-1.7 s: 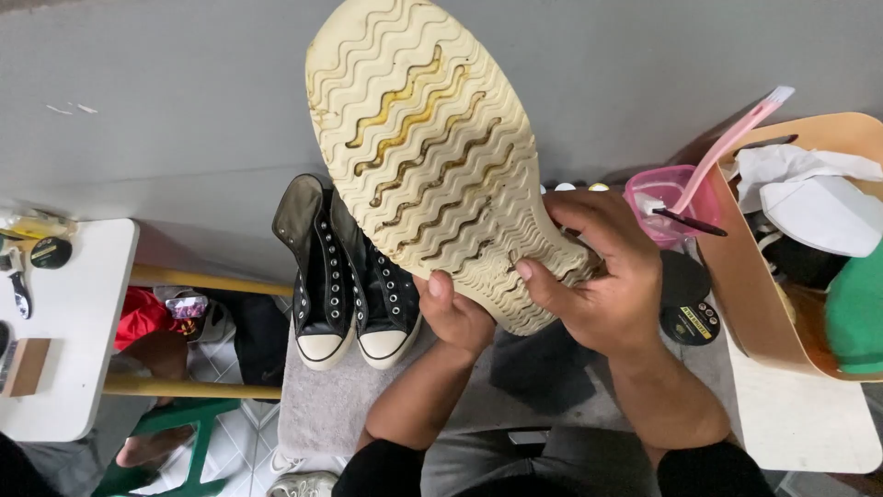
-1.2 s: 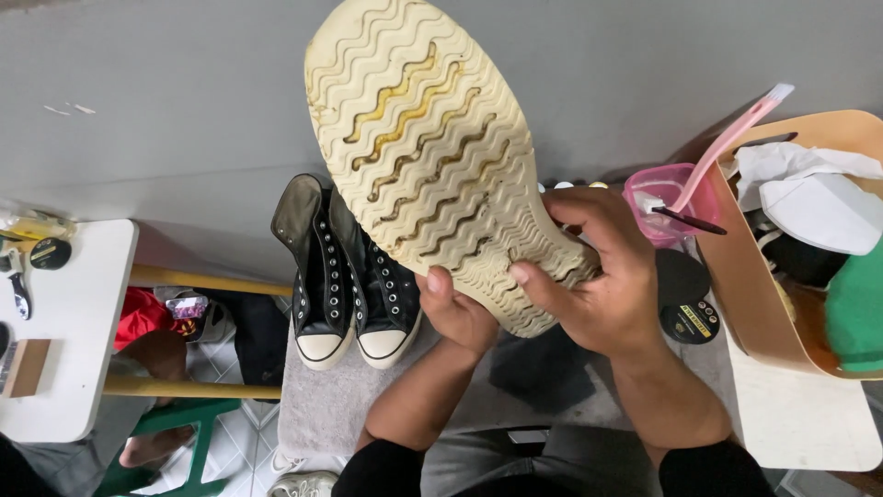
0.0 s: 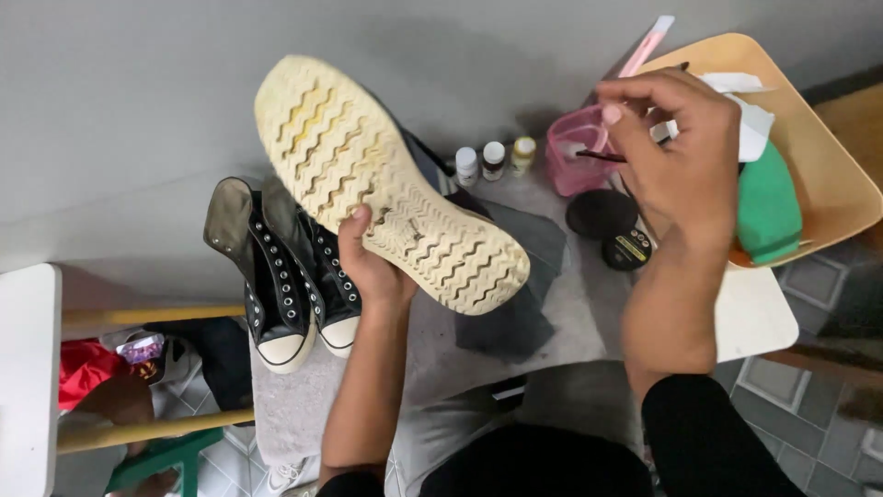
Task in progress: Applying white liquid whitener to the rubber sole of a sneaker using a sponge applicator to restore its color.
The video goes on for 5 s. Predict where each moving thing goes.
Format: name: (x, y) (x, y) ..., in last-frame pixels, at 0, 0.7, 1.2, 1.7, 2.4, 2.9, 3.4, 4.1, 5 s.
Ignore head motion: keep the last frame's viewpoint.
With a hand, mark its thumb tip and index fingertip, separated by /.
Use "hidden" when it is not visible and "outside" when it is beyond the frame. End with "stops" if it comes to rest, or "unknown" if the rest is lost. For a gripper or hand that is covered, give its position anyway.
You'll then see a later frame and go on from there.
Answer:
blue sneaker with cream sole: (390, 196) (428, 309) (436, 329) (448, 296) (455, 318) (461, 307) (459, 301) stops
white-headed brush with black handle: (593, 153) (586, 150) (609, 131) (626, 138) (642, 140) (627, 147) (526, 249) (516, 229) (525, 226)
left hand: (362, 211)/(370, 168) (395, 365)/(376, 321) (397, 381)/(369, 352) (405, 343)/(370, 322) (450, 378)/(340, 370) (461, 364)/(431, 303) (474, 348)/(431, 294) stops
right hand: (613, 104)/(600, 89) (596, 148)/(617, 152) (616, 140)/(628, 140) (641, 157)/(659, 165) (651, 162)/(672, 166) (635, 166)/(663, 177) (538, 265)/(548, 273) (525, 244)/(553, 253) (531, 250)/(556, 257)

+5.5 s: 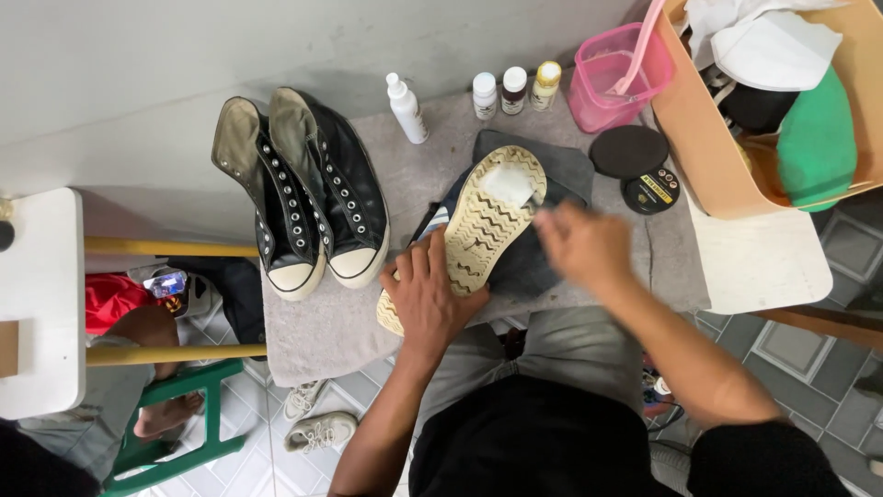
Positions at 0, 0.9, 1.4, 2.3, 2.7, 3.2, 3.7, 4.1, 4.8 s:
white-headed brush with black handle: (530, 202) (541, 205) (550, 195) (539, 231) (535, 225) (538, 229) (718, 263) (699, 258) (685, 253)
left hand: (480, 285)/(439, 233) (481, 287)/(437, 231) (484, 286)/(437, 231) (478, 289)/(435, 233) (480, 290)/(437, 231) (482, 291)/(436, 232) (416, 348)/(365, 305) (262, 309)/(281, 321) (254, 308)/(275, 313)
right hand: (534, 219)/(559, 236) (543, 228)/(568, 239) (549, 215)/(575, 231) (544, 245)/(569, 260) (539, 239)/(567, 261) (544, 238)/(570, 264) (712, 280)/(699, 292) (692, 273)/(691, 277) (681, 269)/(690, 265)

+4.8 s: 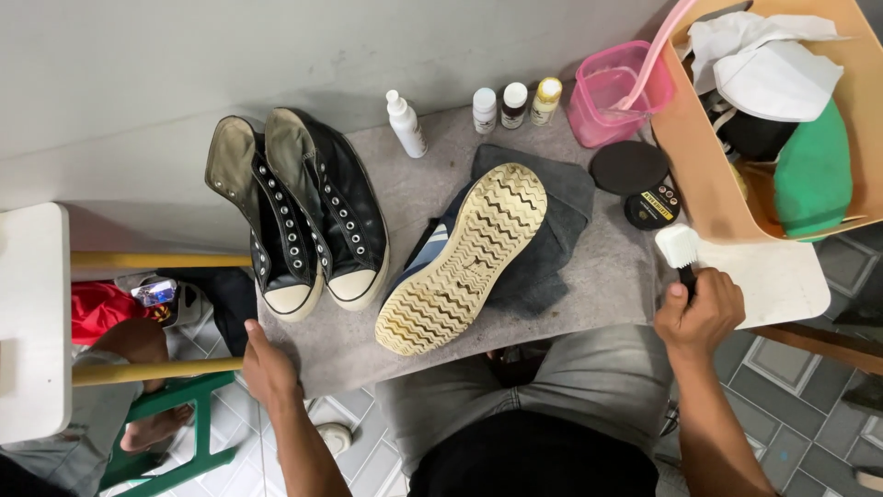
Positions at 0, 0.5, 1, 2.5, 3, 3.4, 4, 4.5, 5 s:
blue sneaker with cream sole: (461, 258) (461, 258) (461, 258) (470, 258) (437, 234) (450, 240) (471, 269) (448, 241) (449, 247)
white-headed brush with black handle: (684, 269) (681, 262) (710, 252) (627, 228) (689, 204) (681, 231) (668, 274) (523, 164) (523, 159)
white spray bottle: (406, 124) (406, 124) (406, 124) (465, 262) (456, 236) (474, 243) (495, 322) (472, 290) (452, 252)
dark gray cloth: (548, 232) (548, 232) (548, 232) (548, 232) (589, 253) (819, 289) (799, 294) stops
left hand: (244, 325)/(267, 328) (241, 329)/(253, 329) (259, 335)/(222, 328) (506, 256)/(463, 264) (478, 267)/(443, 228) (516, 253)/(455, 239) (486, 283)/(517, 327) (477, 254)/(485, 301) (454, 215)/(466, 267)
right hand: (681, 287)/(689, 281) (678, 278)/(691, 293) (710, 272)/(691, 288) (614, 244)/(620, 259) (624, 258)/(652, 250) (858, 324)/outside (628, 288)/(641, 267) (505, 205)/(545, 210) (505, 198)/(541, 207)

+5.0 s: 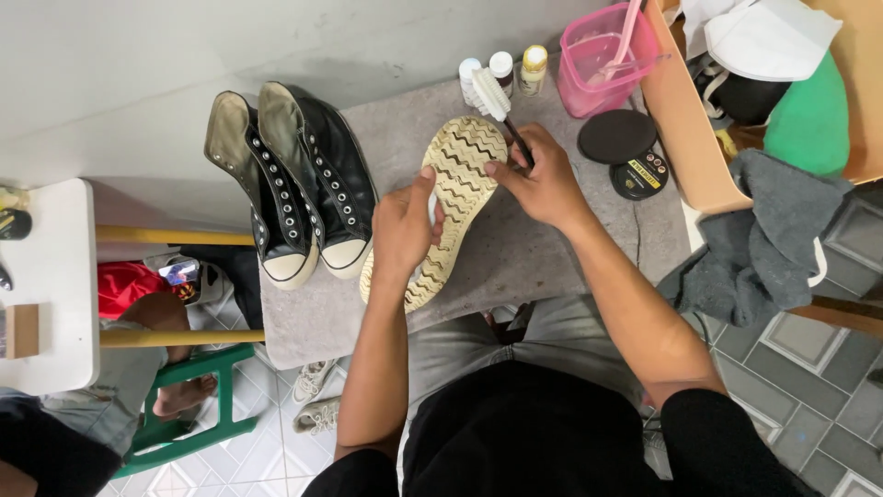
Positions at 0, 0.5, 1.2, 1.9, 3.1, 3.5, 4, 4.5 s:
white-headed brush with black handle: (506, 120) (506, 119) (507, 117) (529, 132) (617, 75) (549, 172) (511, 192) (512, 183)
white spray bottle: (432, 210) (417, 199) (415, 196) (366, 95) (412, 100) stops
left hand: (431, 171)/(445, 224) (433, 176)/(431, 219) (430, 176)/(433, 209) (385, 101)/(377, 84) (407, 220)/(426, 185) (436, 231)/(436, 178) stops
right hand: (490, 160)/(525, 169) (493, 159)/(528, 167) (493, 159)/(529, 168) (522, 165)/(520, 158) (624, 93)/(628, 77) (560, 194)/(564, 175) (518, 201)/(537, 217) (514, 201)/(529, 210)

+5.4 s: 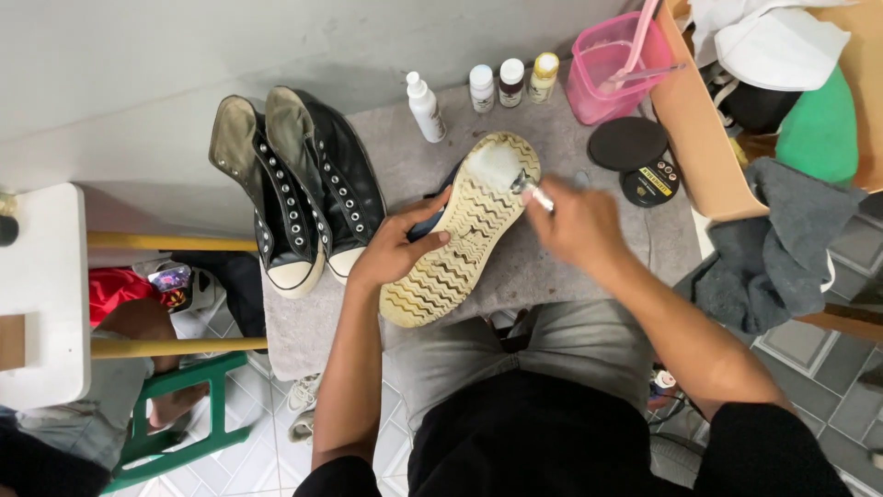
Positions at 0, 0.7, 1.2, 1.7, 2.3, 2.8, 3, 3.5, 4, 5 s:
white-headed brush with black handle: (520, 182) (500, 185) (492, 189) (510, 164) (493, 188) (503, 187) (520, 190) (618, 74) (644, 73) (630, 86)
right hand: (523, 197)/(543, 204) (511, 200)/(527, 214) (505, 208)/(525, 216) (521, 173)/(541, 188) (505, 204)/(528, 220) (515, 203)/(530, 213) (531, 207)/(551, 213) (624, 69)/(650, 65) (646, 88)/(664, 90) (625, 106)/(634, 113)

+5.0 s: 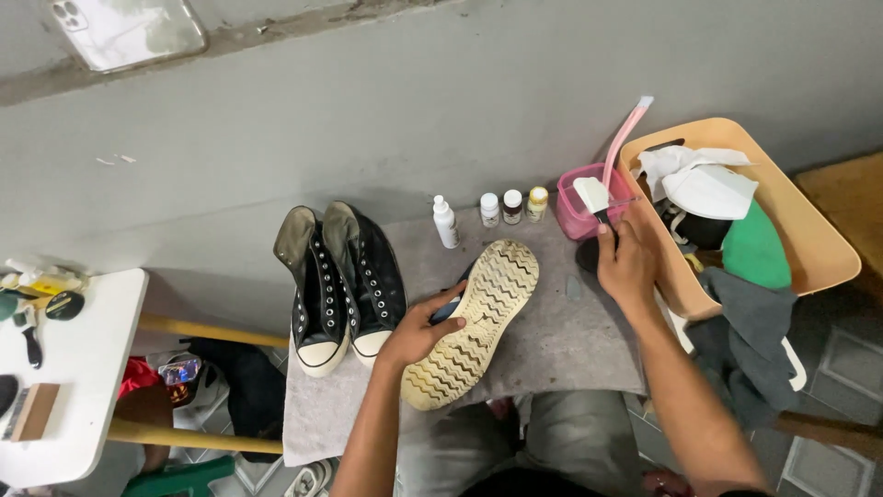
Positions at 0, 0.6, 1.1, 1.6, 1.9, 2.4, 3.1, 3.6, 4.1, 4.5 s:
white-headed brush with black handle: (600, 213) (601, 215) (598, 217) (608, 210) (589, 198) (583, 192) stops
small metal pin: (261, 28) (261, 28) (261, 28) (261, 28) (261, 28) (264, 30) (531, 334) (549, 294) (520, 258) (497, 261)
left hand: (466, 317)/(468, 281) (466, 320)/(467, 283) (463, 319)/(466, 283) (462, 321)/(462, 283) (358, 175)/(359, 176) (253, 25)/(259, 31) (535, 336)/(539, 342) (506, 305)/(488, 266) (498, 304)/(498, 243) (502, 310)/(500, 246)
right hand: (602, 227)/(610, 234) (603, 230)/(611, 237) (601, 231)/(611, 239) (624, 231)/(622, 214) (603, 203)/(607, 196) (614, 263)/(614, 251) (531, 334)/(532, 325) (552, 300)/(550, 294) (526, 268)/(519, 257) (503, 260)/(497, 263)

